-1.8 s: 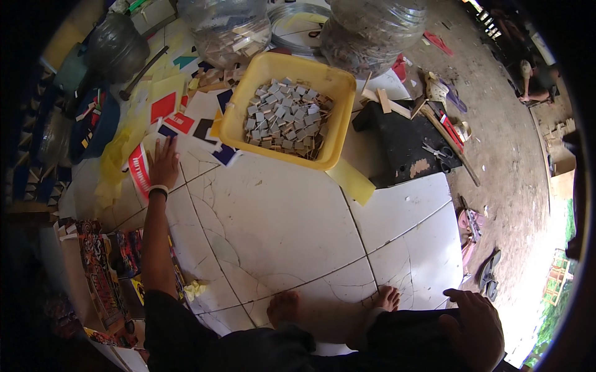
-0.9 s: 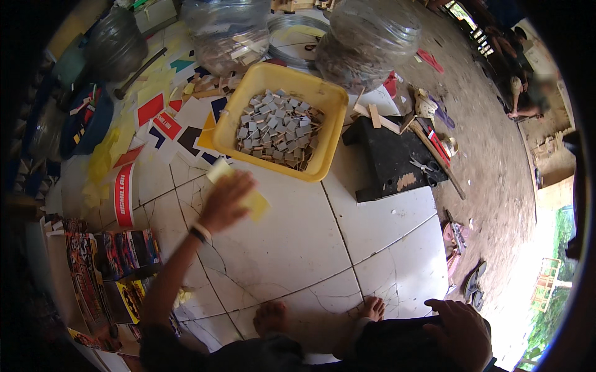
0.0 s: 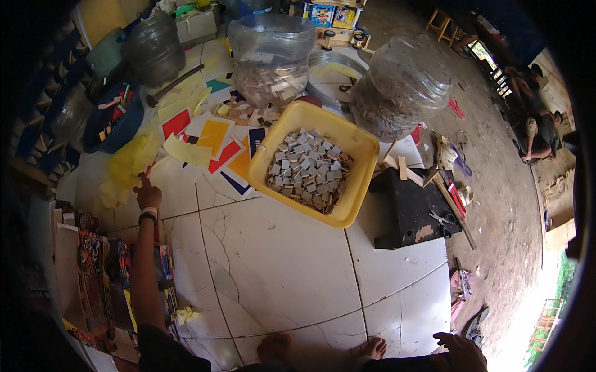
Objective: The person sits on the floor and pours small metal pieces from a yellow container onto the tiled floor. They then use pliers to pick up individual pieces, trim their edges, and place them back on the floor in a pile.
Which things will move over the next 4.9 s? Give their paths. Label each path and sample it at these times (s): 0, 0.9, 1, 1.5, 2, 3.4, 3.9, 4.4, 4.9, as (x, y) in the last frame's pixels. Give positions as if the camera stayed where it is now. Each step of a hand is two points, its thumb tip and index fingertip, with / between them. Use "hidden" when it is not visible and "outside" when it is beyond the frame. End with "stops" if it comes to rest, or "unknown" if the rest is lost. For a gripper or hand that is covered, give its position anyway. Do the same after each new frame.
yellow plastic container: (313, 165) (313, 165) (316, 162) (309, 169) (309, 178) stops
white-handled pliers: (462, 279) (462, 279) (462, 279) (462, 279) (462, 279) (428, 310) hidden hidden hidden
long red lettered sticker: (147, 173) (166, 168) stops
left hand: (151, 183)/(133, 173) (319, 222)/(324, 196) (329, 240)/(333, 212) (288, 235)/(290, 219) (234, 307)/(225, 284) (303, 336)/(297, 333) (304, 332)/(306, 321) outside outside/(250, 369)
right hand: (439, 356)/(441, 336) outside/(427, 359) outside/(422, 370) (476, 308)/(481, 299) (451, 291)/(465, 279) (419, 317)/(430, 314) (412, 322)/(421, 304) (380, 368)/(383, 331) outside/(324, 357)

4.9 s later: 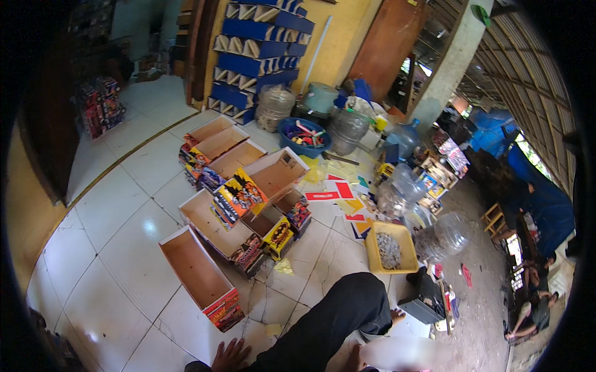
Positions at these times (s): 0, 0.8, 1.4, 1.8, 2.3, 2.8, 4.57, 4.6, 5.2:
yellow plastic container: (391, 248) (391, 248) (390, 249) (374, 284) (371, 297) (371, 296) (374, 268) stops
bunch of small gray square pieces: hidden hidden hidden hidden (359, 299) (361, 298) (350, 312) stops
left hand: (242, 358)/(248, 348) (225, 349)/(225, 339) (217, 340)/(216, 337) (302, 308)/(301, 308) (335, 315)/(340, 302) (336, 313)/(340, 302) (347, 276)/(352, 267) stops
right hand: (377, 332)/(366, 328) (392, 318)/(373, 315) (363, 272)/(370, 267) (356, 321)/(353, 316) (344, 306)/(353, 279) (345, 303)/(352, 282) (349, 321)/(346, 310) (345, 323)/(342, 313) (383, 295)/(381, 286)

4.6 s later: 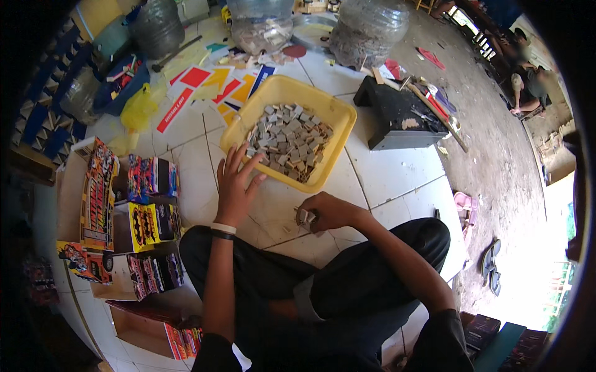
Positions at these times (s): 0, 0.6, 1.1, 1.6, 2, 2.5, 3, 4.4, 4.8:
right hand: (315, 231)/(301, 220) (331, 165)/(318, 153) (304, 177)/(282, 149) (316, 129)/(311, 117) (326, 130)/(320, 117) (321, 195)/(305, 191) (312, 166)/(288, 139) (320, 209)/(301, 197) (325, 164)/(313, 158)

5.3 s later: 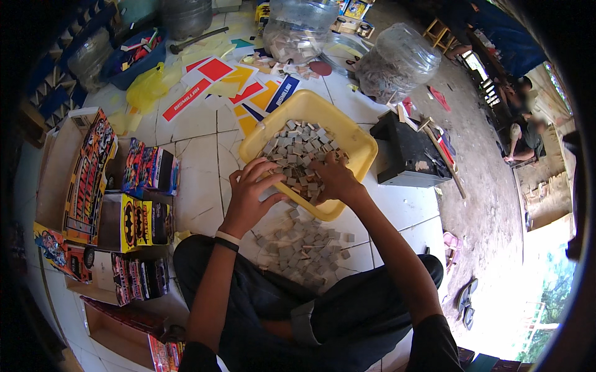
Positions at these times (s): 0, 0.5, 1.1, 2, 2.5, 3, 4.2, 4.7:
right hand: (323, 202)/(313, 171) (325, 179)/(322, 175) (323, 181)/(314, 156) (347, 184)/(341, 178) (307, 195)/(299, 173) (341, 157)/(333, 145) (301, 183)/(295, 163) (329, 166)/(328, 156)

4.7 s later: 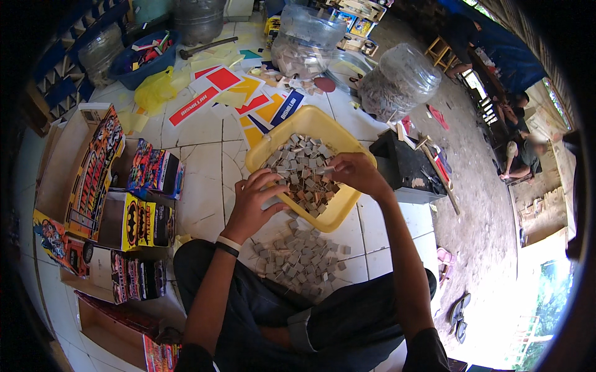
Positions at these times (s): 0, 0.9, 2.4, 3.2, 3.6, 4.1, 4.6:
yellow plastic container: (311, 167) (310, 167) (311, 166) (306, 119) stops
bunch of small gray square pieces: (300, 259) (300, 259) (300, 259) (300, 259) (303, 258) (311, 261) (313, 257)
left hand: (286, 210)/(286, 190) (286, 211)/(286, 191) (286, 210)/(286, 191) (291, 152)/(287, 139) (253, 247)/(247, 222) (267, 285)/(254, 236) (279, 270)/(267, 227)
right hand: (329, 180)/(329, 170) (313, 191)/(309, 179) (328, 197)/(326, 191) (334, 247)/(331, 241) (311, 256)/(313, 254) (338, 235)/(341, 222) (301, 277)/(305, 229)

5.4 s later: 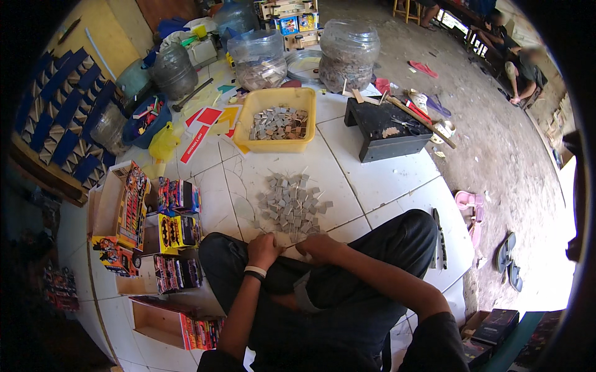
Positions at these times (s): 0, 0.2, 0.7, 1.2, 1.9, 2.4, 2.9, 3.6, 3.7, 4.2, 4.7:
white-handled pliers: (439, 239) (439, 239) (439, 239) (439, 239) (439, 239) (439, 239) (439, 239) (448, 230) (456, 205) (294, 217) (302, 214)
left hand: (284, 249)/(272, 246) (285, 249)/(275, 247) (291, 262)/(286, 255) (273, 239)/(257, 219) (273, 233)/(261, 215) (269, 229)/(264, 219) (267, 222)/(264, 212) (277, 219)/(275, 212) (276, 218)/(274, 212) (268, 215)/(266, 210) (265, 212)/(263, 208)
right hand: (311, 260)/(305, 252) (305, 236)/(304, 225) (306, 266)/(302, 265) (306, 251)/(297, 247) (319, 264)/(316, 263) (326, 252)/(326, 250) (400, 171)/(395, 163) (436, 238)/(440, 236) (451, 212)/(448, 209) (299, 241)/(298, 212) (303, 239)/(303, 209)

